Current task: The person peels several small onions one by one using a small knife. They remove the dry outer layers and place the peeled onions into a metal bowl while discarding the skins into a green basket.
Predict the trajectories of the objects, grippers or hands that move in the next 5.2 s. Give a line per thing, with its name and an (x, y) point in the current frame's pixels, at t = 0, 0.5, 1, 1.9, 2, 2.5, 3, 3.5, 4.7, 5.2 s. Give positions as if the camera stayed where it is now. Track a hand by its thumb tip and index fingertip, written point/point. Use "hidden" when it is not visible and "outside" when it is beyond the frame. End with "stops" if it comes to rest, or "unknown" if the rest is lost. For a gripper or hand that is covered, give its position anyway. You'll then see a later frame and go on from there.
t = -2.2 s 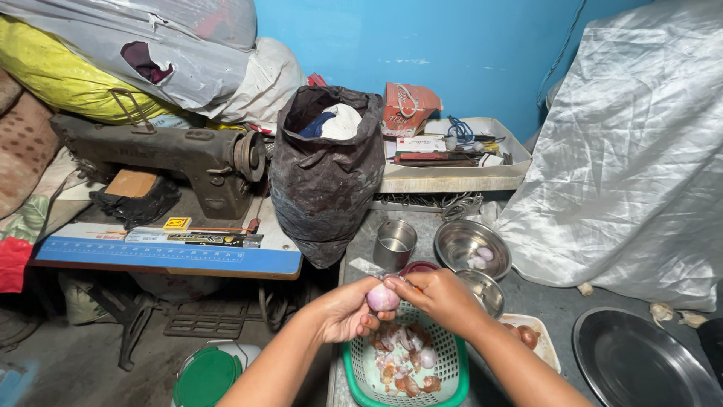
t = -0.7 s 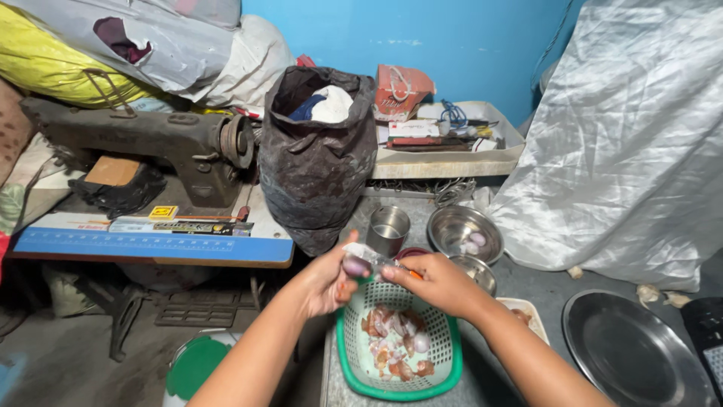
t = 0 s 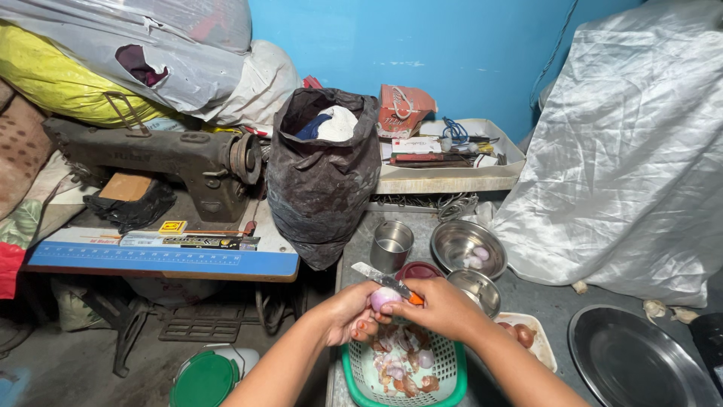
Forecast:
small knife with orange handle: (389, 284) (395, 306) (431, 263) (465, 245) (455, 239) (455, 241) (469, 249) (467, 250) (501, 296) (502, 349)
small peeled purple onion: (385, 300) (379, 291) (401, 275) (456, 236) (455, 236) (455, 237) (446, 236) (461, 239) (447, 253) (447, 253)
left hand: (380, 291)/(387, 308) (373, 279)/(384, 292) (401, 256)/(410, 285) (459, 226)/(456, 242) (458, 225)/(455, 238) (457, 228)/(452, 243) (448, 224)/(452, 239) (454, 237)/(460, 250) (441, 251)/(441, 245) (420, 277)/(421, 270)
right hand: (385, 309)/(397, 303) (396, 313)/(416, 324) (421, 288)/(427, 278) (457, 241)/(462, 256) (458, 241)/(460, 259) (455, 246)/(460, 263) (455, 233)/(453, 252) (463, 238)/(471, 262) (492, 307)/(490, 305) (477, 356)/(483, 344)

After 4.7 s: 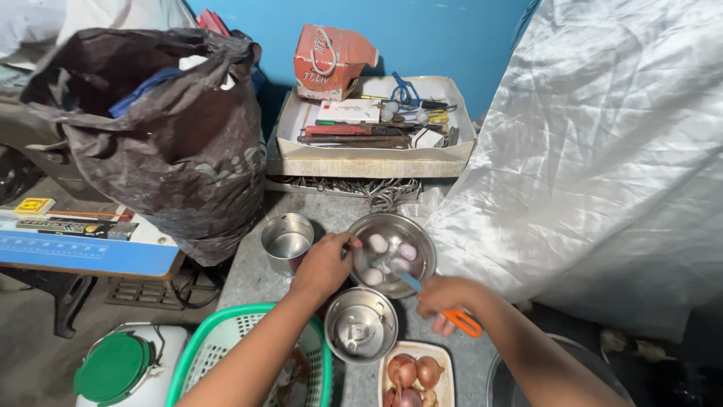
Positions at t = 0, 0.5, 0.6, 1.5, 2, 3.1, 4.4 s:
small knife with orange handle: (435, 300) (426, 362) (430, 369) (286, 399) (261, 387) (242, 359) (254, 333)
small reddish-brown onion: (402, 370) (400, 370) (399, 369) outside outside outside (197, 401)
left hand: (353, 251)/(356, 242) (318, 288)/(324, 276) (304, 298)/(310, 284) (227, 375)/(250, 399) (221, 347)/(234, 389) (247, 368)/(260, 361) (251, 357)/(269, 334)
right hand: (420, 314)/(423, 308) (394, 370)/(409, 352) (399, 367)/(414, 345) (218, 396)/(259, 387) (246, 381)/(243, 381) outside/(259, 382) (252, 347)/(270, 370)

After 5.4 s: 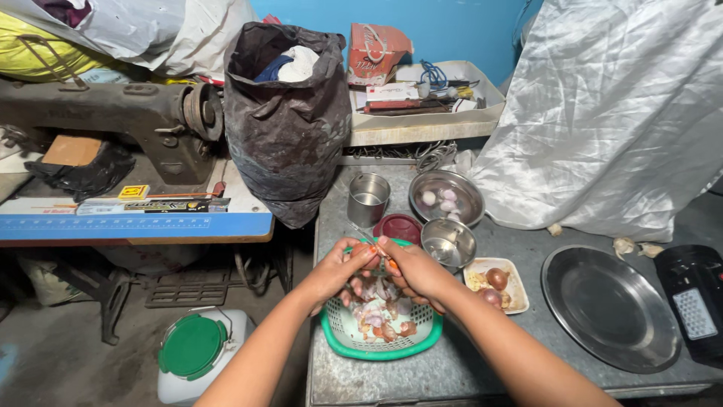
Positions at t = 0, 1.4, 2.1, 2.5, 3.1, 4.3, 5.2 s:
small knife with orange handle: (380, 252) (381, 252) (394, 246) (381, 253) (367, 250) (365, 230) (365, 231)
small reddish-brown onion: (365, 257) (364, 268) (357, 266) (350, 262) (360, 272) (368, 248) (362, 249)
left hand: (373, 251)/(367, 252) (359, 235)/(388, 274) (354, 240)/(370, 269) (353, 235)/(370, 257) (365, 255)/(376, 266) (359, 240)/(372, 232) (380, 256)/(367, 244)
right hand: (385, 236)/(401, 271) (380, 290)/(378, 256) (390, 270)/(402, 253) (378, 270)/(389, 269) (360, 273)/(379, 265) (372, 236)/(370, 256) (380, 240)/(383, 258)

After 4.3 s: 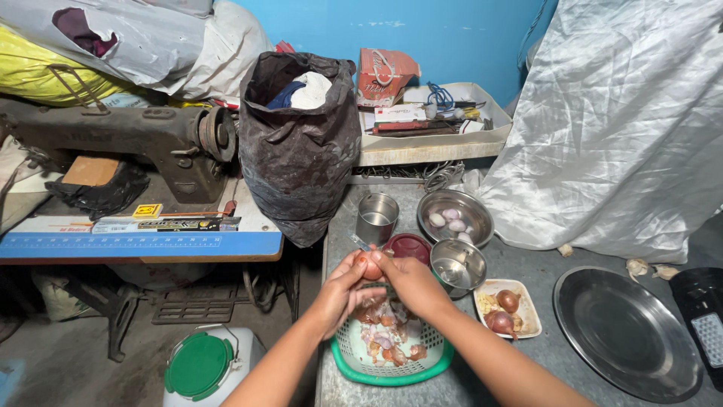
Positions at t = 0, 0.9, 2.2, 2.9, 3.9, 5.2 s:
small reddish-brown onion: (371, 266) (365, 267) (349, 266) (363, 269) (365, 267) (362, 277)
left hand: (362, 259)/(375, 249) (383, 275)/(370, 262) (356, 286)/(357, 258) (366, 289)/(366, 264) (372, 283)/(359, 268) (364, 296)/(366, 269)
right hand: (375, 255)/(373, 274) (383, 259)/(386, 276) (379, 273)/(389, 271) (366, 277)/(371, 267) (370, 265)/(372, 262) (368, 268)/(371, 285)

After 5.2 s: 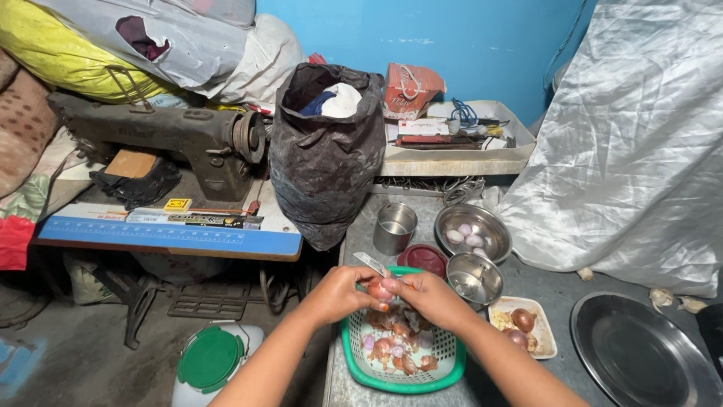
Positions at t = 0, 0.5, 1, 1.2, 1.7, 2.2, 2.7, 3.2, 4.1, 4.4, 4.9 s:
small knife with orange handle: (382, 270) (364, 306) (395, 259) (392, 257) (378, 262) (363, 308) (392, 260) (389, 248) (389, 241) (394, 235) (389, 248)
small reddish-brown onion: (380, 288) (372, 265) (376, 270) (382, 273) (381, 279) (374, 270) (369, 269) (379, 264) (378, 256) (381, 260) (380, 267)
left hand: (381, 308)/(384, 281) (376, 286)/(374, 260) (380, 289)/(380, 265) (386, 291)/(384, 268) (384, 298)/(385, 280) (379, 287)/(379, 265) (372, 290)/(366, 259) (384, 283)/(380, 260) (381, 264)/(382, 245) (385, 276)/(390, 248) (383, 290)/(380, 252)
right hand: (386, 280)/(388, 298) (370, 315)/(383, 320) (393, 275)/(404, 282) (385, 275)/(395, 276) (388, 276)/(391, 291) (374, 317)/(389, 322) (393, 276)/(399, 283) (386, 273)/(404, 262) (395, 253)/(404, 255) (402, 251)/(406, 250) (397, 263)/(397, 265)

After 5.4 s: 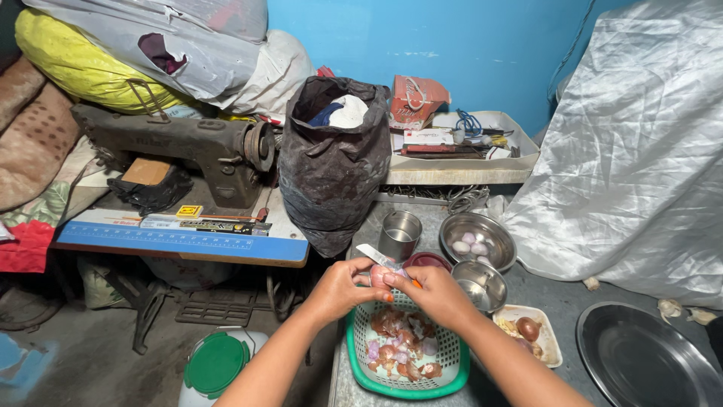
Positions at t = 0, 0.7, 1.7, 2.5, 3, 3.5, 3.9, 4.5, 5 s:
small knife with orange handle: (390, 266) (406, 264) (393, 287) (417, 277) (407, 292) (402, 295) (416, 331) (414, 279) (410, 262)
small reddish-brown onion: (383, 277) (368, 273) (385, 296) (384, 306) (396, 312) (394, 305) (380, 295) (382, 295) (382, 279)
left hand: (388, 296)/(387, 276) (389, 300)/(379, 265) (394, 299)/(395, 299) (385, 283)/(391, 315) (402, 303)/(407, 317) (385, 269)/(401, 302) (375, 263)/(388, 294) (380, 280)/(390, 304) (376, 264)/(387, 297)
right hand: (389, 279)/(400, 293) (417, 259)/(427, 290) (395, 308)/(396, 298) (435, 296)/(420, 287) (418, 314)/(419, 302) (414, 308)/(409, 306) (431, 336)/(433, 332) (426, 303)/(430, 292) (409, 284)/(416, 282)

